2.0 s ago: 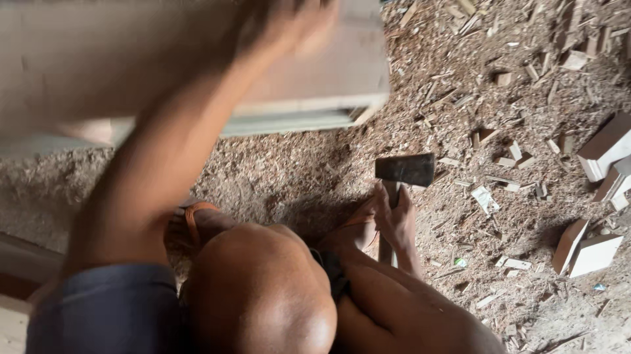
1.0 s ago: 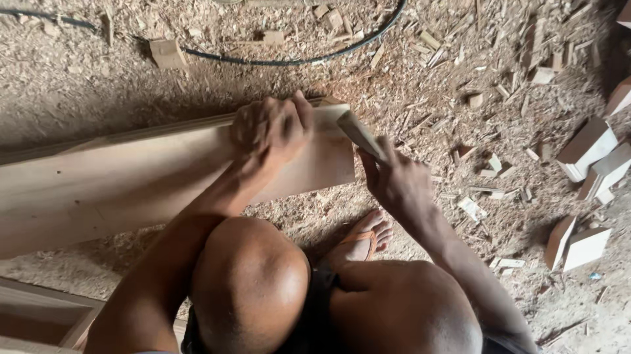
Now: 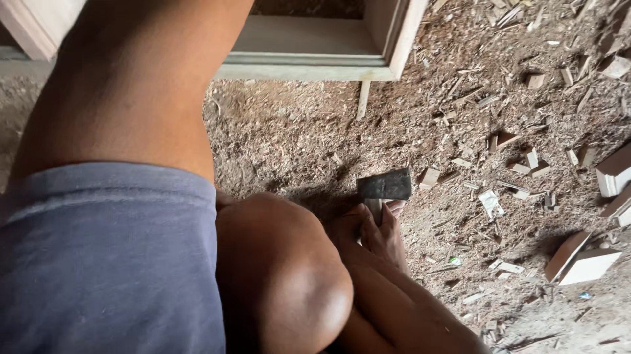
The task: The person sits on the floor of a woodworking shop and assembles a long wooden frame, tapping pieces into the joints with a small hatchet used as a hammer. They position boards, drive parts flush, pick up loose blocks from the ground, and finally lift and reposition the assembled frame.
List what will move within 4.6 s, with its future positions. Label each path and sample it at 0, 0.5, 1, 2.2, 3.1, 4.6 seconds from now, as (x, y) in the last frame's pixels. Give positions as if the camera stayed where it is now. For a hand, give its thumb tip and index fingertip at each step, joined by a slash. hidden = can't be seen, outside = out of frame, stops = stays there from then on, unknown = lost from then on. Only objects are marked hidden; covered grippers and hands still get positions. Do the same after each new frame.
long wooden frame: hidden hidden (259, 57) (74, 69) (88, 109) (104, 85)
right hand: (362, 222)/(364, 204) (360, 203)/(363, 213) (362, 202)/(365, 213) (462, 163)/(475, 158) (304, 145)/(306, 114) (385, 215)/(387, 213)

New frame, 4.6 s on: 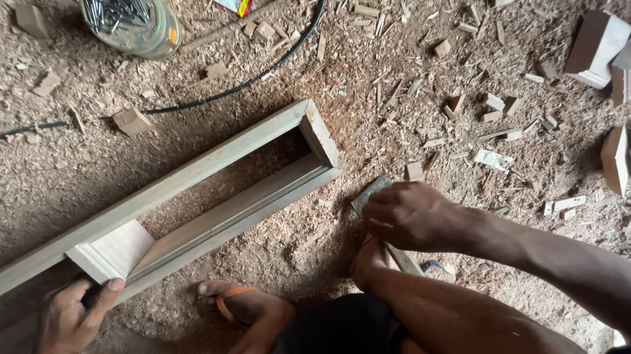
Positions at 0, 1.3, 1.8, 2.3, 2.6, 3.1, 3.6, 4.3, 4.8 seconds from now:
long wooden frame: (128, 246) (114, 247) (112, 252) (116, 254) (117, 254) (120, 267) (127, 270) (122, 253) (119, 245)
left hand: (115, 284)/(102, 294) (111, 288)/(104, 283) (113, 292)/(105, 279) (103, 286)/(100, 284) (103, 287)/(100, 284) (105, 289)/(95, 298) (114, 297)/(107, 289) (95, 282)/(100, 291) (91, 272)/(98, 289)
right hand: (376, 228)/(377, 226) (347, 320)/(338, 288) (384, 190)/(383, 185) (346, 164)/(348, 165) (338, 161)/(331, 162) (360, 145)/(368, 157) (349, 135)/(346, 132) (342, 130)/(331, 127) (346, 113)/(349, 111)

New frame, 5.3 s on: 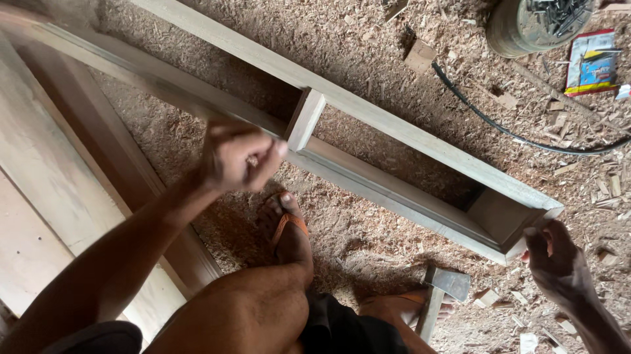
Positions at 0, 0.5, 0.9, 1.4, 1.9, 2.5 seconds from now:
long wooden frame: (304, 120) (299, 124) (300, 115) (347, 128) (428, 152) (421, 170)
left hand: (277, 147)/(256, 163) (255, 129)/(294, 159) (264, 121)/(269, 133) (301, 154)/(302, 161) (380, 165)/(377, 170) (376, 190)/(380, 199)
right hand: (527, 233)/(527, 236) (526, 232)/(528, 228) (495, 213)/(492, 212) (555, 264)/(565, 252) (624, 291)/outside (592, 262)/outside

